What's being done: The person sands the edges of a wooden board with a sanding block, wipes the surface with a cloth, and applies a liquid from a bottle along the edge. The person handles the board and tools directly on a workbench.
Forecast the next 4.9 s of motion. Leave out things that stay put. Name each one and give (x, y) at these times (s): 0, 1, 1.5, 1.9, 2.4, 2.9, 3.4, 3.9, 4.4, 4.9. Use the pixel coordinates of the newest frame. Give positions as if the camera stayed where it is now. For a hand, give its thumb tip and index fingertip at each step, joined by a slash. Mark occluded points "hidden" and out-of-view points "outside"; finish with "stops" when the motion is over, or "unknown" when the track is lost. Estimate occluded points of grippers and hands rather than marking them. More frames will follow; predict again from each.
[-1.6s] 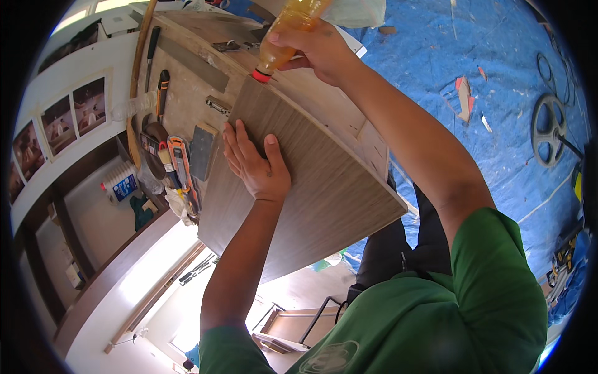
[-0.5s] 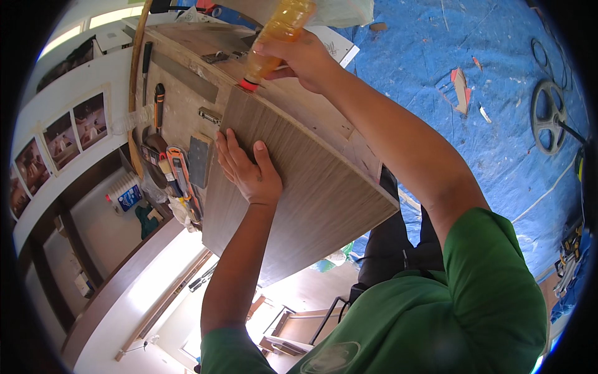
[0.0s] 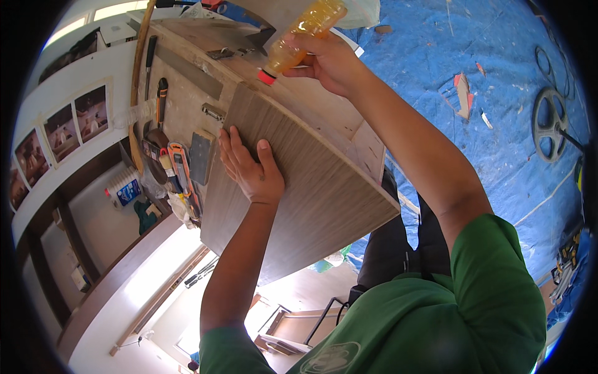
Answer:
plastic bottle of amber liquid with red cap: (302, 39) (296, 43) (302, 48) (297, 48) (305, 53) (270, 29) (297, 47) (304, 49) (321, 37) (311, 27)
right hand: (288, 36)/(284, 37) (282, 40)/(280, 41) (284, 55)/(285, 48) (279, 57)/(278, 48) (283, 63)/(282, 53) (250, 44)/(252, 35) (277, 55)/(278, 47) (284, 57)/(286, 49) (300, 70)/(305, 40) (301, 65)/(294, 32)

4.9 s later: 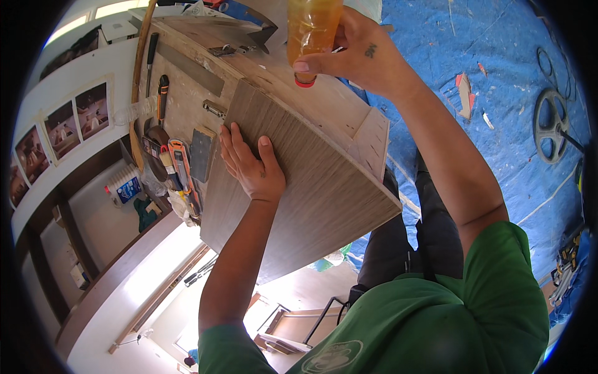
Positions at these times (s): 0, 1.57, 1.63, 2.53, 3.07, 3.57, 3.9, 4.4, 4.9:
plastic bottle of amber liquid with red cap: (313, 23) (316, 55) (318, 58) (281, 34) (327, 57) (325, 56) (356, 64) (345, 65) (349, 72)
right hand: (303, 61)/(296, 28) (298, 66)/(297, 54) (300, 69)/(299, 58) (263, 46)/(266, 38) (309, 72)/(306, 59) (306, 71)/(305, 60) (347, 65)/(338, 62) (335, 62)/(328, 60) (334, 82)/(331, 69)

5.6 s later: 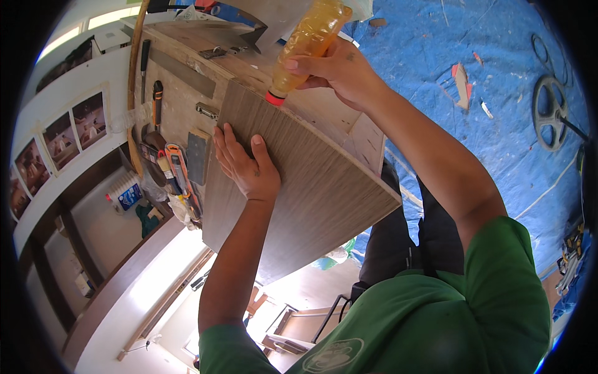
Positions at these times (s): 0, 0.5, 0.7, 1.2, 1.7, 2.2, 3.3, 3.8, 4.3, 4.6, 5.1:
plastic bottle of amber liquid with red cap: (306, 49) (301, 49) (320, 59) (304, 48) (299, 45) (302, 47) (355, 54) (351, 68) (345, 74) (354, 77) (339, 68)
right hand: (290, 66)/(289, 54) (284, 61)/(283, 52) (301, 76)/(300, 64) (284, 63)/(284, 53) (282, 59)/(283, 49) (285, 61)/(285, 50) (331, 109)/(337, 61) (344, 64)/(334, 65) (338, 72)/(331, 69) (341, 90)/(336, 79) (323, 85)/(319, 72)

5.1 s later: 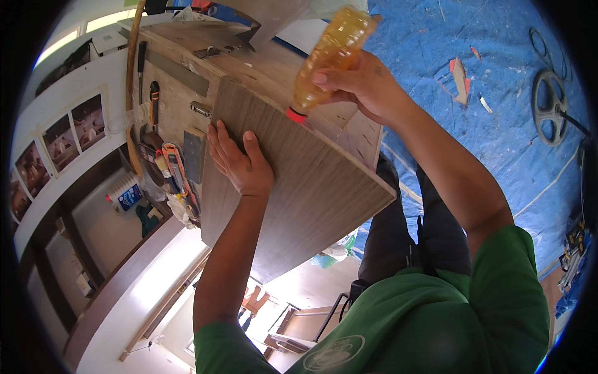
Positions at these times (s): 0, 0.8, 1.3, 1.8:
plastic bottle of amber liquid with red cap: (331, 61) (304, 46) (375, 81) (358, 83)
right hand: (314, 78)/(311, 66) (288, 60)/(287, 50) (368, 85)/(357, 78) (357, 76)/(343, 78)

